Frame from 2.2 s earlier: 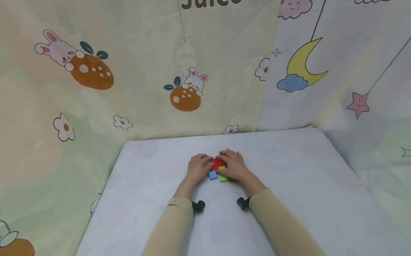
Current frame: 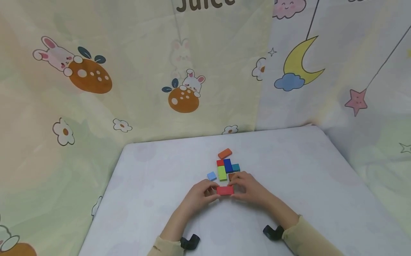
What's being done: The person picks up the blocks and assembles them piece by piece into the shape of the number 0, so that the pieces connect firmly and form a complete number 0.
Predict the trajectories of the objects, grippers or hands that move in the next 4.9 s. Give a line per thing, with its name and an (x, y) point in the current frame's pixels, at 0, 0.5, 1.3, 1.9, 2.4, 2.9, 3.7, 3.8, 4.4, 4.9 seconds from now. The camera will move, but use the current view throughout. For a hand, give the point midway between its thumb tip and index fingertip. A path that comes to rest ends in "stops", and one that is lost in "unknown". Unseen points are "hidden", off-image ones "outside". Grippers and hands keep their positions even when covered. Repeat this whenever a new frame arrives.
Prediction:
red rectangular block: (225, 191) (226, 199) stops
brown square block: (232, 176) (232, 176) (232, 176) (232, 177) (233, 177) (237, 186) (237, 191) stops
left hand: (222, 193) (223, 202) stops
right hand: (230, 194) (232, 201) (232, 202) (236, 177) (236, 178) (241, 187) (241, 194) stops

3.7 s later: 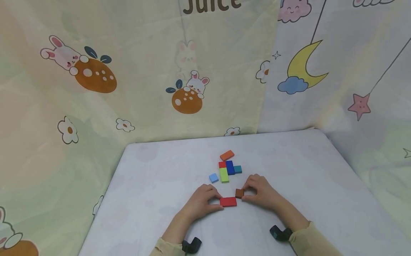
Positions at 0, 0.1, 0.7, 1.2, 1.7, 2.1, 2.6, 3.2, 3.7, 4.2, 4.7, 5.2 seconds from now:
light blue square block: (214, 178) (214, 178) (214, 178) (214, 178) (214, 178) (214, 178) (213, 178) (213, 194) stops
left hand: (225, 205) (225, 205) (225, 205) (225, 203) (212, 177) (216, 180) (215, 180) (214, 197) stops

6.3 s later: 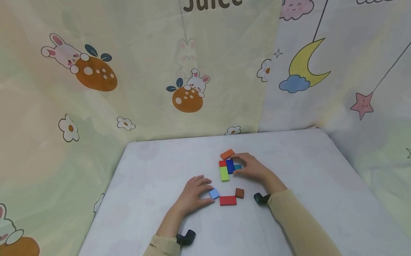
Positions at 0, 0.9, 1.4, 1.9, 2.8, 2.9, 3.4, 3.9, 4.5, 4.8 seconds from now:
dark blue rectangular block: (231, 166) (232, 167) (240, 178) stops
right hand: (232, 166) (235, 168) (242, 178) (242, 180) (241, 181) (241, 182) (241, 182) (241, 181) (241, 186) (241, 186)

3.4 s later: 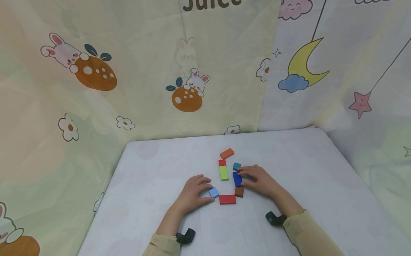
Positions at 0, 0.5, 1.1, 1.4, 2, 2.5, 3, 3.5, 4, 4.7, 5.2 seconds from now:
lime green rectangular block: (223, 173) (223, 173) (223, 173) (223, 173) (223, 173) (224, 173) (224, 172) (219, 172) (210, 178) stops

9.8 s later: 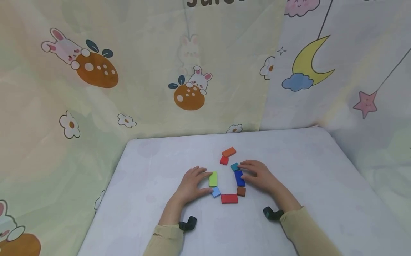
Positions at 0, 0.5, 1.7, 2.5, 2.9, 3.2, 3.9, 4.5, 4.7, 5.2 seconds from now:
red square block: (224, 161) (224, 161) (224, 161) (224, 161) (216, 164) stops

